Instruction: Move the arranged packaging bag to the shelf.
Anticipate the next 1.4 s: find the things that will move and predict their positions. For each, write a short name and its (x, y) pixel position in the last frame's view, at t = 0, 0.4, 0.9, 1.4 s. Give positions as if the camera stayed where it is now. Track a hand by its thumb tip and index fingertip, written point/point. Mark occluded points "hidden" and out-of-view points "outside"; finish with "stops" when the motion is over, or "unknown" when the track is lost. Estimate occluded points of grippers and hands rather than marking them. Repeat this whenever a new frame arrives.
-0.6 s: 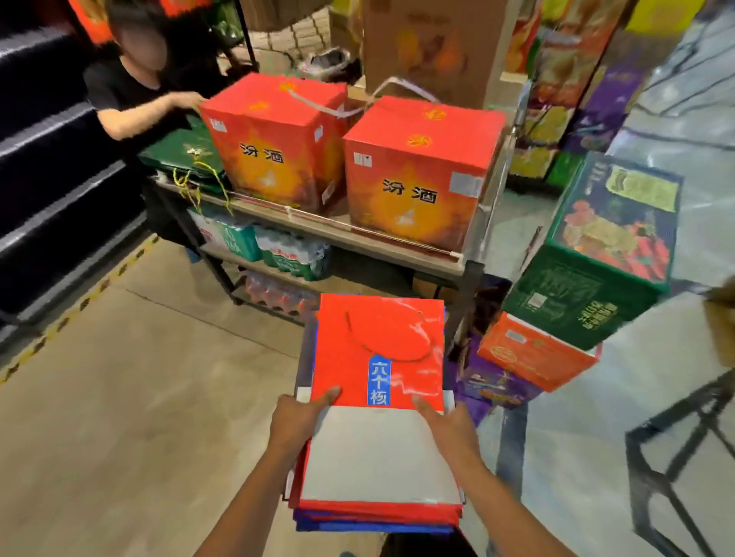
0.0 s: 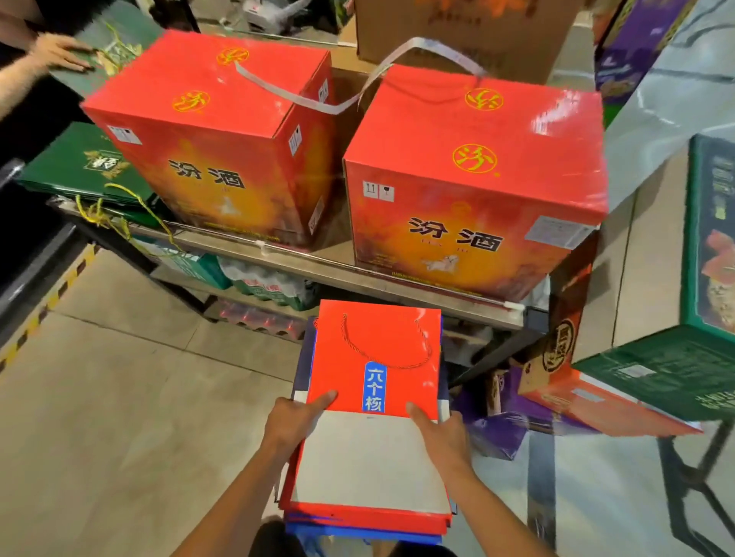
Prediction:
stack of red and white packaging bags: (371, 416) (352, 377) (359, 358) (371, 323)
left hand: (336, 389)/(305, 419) (326, 350)/(304, 368) (341, 336)/(321, 347) (350, 303)/(336, 321)
right hand: (409, 402)/(432, 417) (378, 375)/(394, 385) (381, 356)/(394, 365) (391, 317)/(403, 330)

